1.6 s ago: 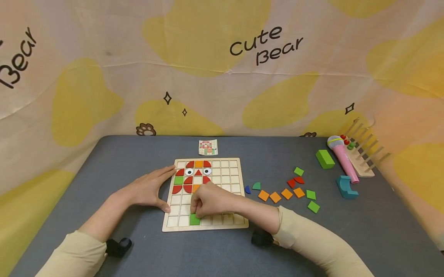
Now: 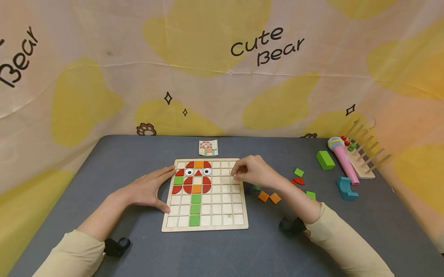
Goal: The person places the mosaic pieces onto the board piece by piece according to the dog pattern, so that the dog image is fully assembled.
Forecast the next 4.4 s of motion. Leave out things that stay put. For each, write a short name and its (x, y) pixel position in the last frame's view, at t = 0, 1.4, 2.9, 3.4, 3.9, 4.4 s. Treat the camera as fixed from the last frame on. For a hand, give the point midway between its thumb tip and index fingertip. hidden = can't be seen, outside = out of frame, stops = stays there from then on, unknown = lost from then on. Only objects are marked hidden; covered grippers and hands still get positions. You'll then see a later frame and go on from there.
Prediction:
orange square tile: (275, 198) (275, 198) (248, 184) (219, 183) (207, 193) (206, 197)
right hand: (231, 178) (288, 172) (244, 184) (216, 183) (204, 189) (203, 195)

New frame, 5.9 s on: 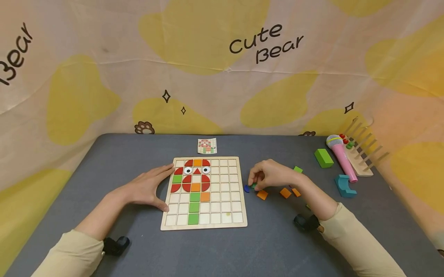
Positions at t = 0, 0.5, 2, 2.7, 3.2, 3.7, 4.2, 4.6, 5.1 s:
orange square tile: (262, 195) (262, 195) (238, 193) (208, 196) (205, 203) stops
right hand: (250, 189) (260, 197) (234, 194) (205, 194) (201, 199) (201, 204) (202, 204) (207, 199) (234, 186)

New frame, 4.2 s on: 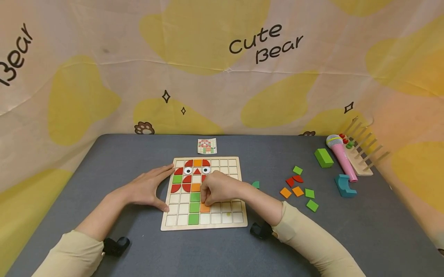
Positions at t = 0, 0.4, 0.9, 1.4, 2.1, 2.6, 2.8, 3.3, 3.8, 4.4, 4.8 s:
orange square tile: (285, 192) (285, 192) (285, 192) (285, 192) (285, 192) (285, 192) (286, 192) (276, 189) (246, 186) (219, 194) (215, 196)
right hand: (202, 204) (207, 199) (234, 186) (264, 177) (283, 192) (283, 194) (284, 193) (273, 190) (242, 187) (217, 190) (212, 192)

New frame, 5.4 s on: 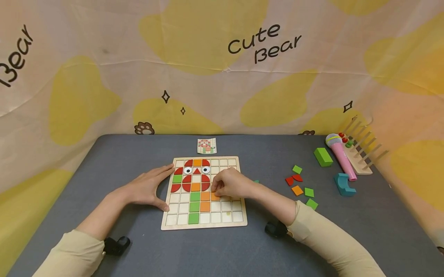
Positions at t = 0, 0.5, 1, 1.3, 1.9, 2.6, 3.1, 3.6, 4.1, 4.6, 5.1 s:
orange square tile: (297, 190) (297, 190) (297, 190) (297, 190) (297, 191) (292, 191) (253, 189) (220, 198) (215, 205) stops
right hand: (212, 194) (232, 178) (271, 177) (285, 184) (295, 191) (288, 191) (249, 190) (219, 194) (213, 202) (213, 203) (225, 192)

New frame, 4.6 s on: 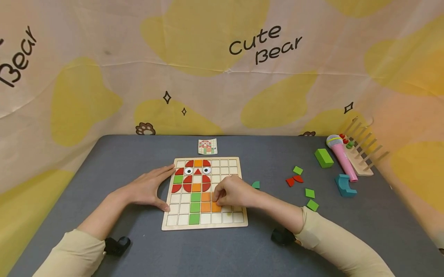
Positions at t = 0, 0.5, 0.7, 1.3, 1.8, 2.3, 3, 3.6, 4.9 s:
teal quarter-circle tile: (256, 185) (256, 185) (256, 185) (256, 185) (252, 183) (229, 189) (225, 197) stops
right hand: (214, 204) (226, 192) (240, 187) (253, 187) (250, 185) (227, 189) (221, 195) (226, 187) (295, 172)

